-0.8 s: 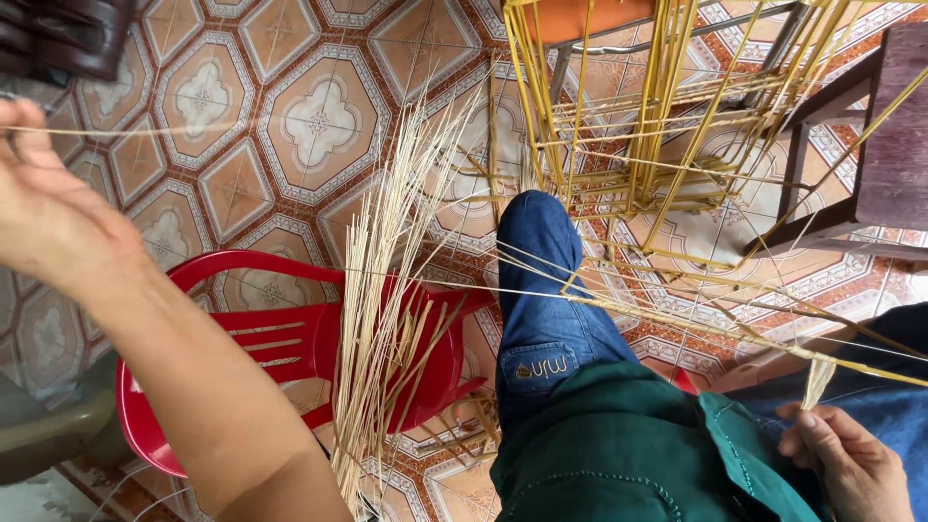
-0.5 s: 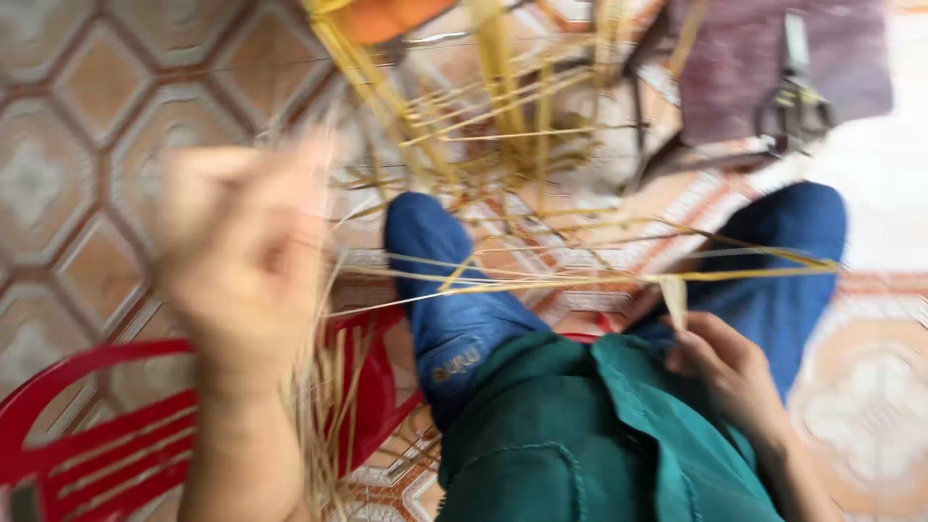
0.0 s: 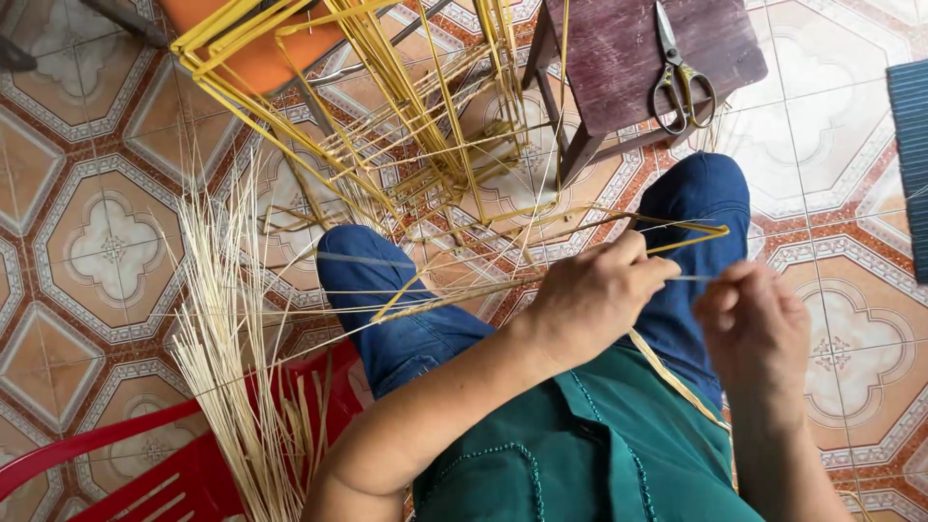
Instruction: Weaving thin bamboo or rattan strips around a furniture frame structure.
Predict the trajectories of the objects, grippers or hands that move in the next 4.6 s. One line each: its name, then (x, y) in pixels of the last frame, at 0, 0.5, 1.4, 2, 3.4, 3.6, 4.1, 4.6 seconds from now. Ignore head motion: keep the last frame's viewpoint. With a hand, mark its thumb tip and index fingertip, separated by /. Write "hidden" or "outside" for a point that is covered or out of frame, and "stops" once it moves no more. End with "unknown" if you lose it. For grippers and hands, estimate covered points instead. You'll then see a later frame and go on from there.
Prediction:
thin pale rattan strip: (687, 278) (618, 255) (611, 260) (612, 257) (620, 258) (704, 237) (634, 251) (647, 246)
flat tan fiber strip: (670, 374) (596, 289) (604, 199) (622, 288) (664, 224) (663, 226) (679, 208) (630, 304)
left hand: (650, 278)/(666, 269) (573, 266)/(576, 257) (584, 259)/(573, 251) (578, 274)/(593, 248) (591, 259)/(590, 257) (596, 274)/(591, 273) (573, 275)/(573, 268) (637, 251)/(626, 241)
right hand: (755, 283)/(733, 277) (616, 303)/(600, 290) (682, 278)/(650, 288) (636, 304)/(638, 297) (676, 267)/(659, 258) (734, 264)/(717, 254) (613, 286)/(607, 279) (637, 318)/(628, 319)

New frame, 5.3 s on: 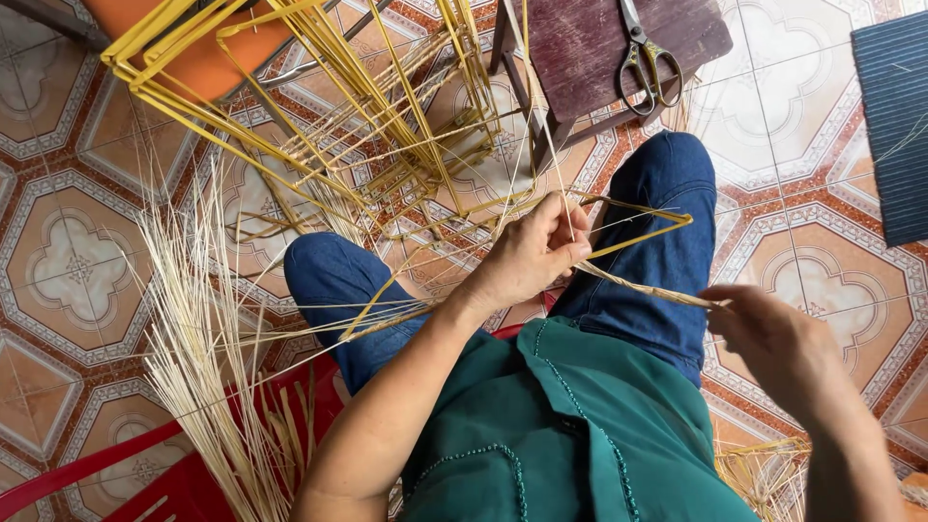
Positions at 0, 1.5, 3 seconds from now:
thin pale rattan strip: (564, 200) (538, 195) (519, 186)
flat tan fiber strip: (652, 291) (492, 123) (618, 270)
left hand: (588, 242)/(580, 228) (586, 250)/(569, 245) (577, 262)/(581, 255)
right hand: (710, 322)/(709, 300) (611, 268)/(605, 243) (644, 279)/(635, 290)

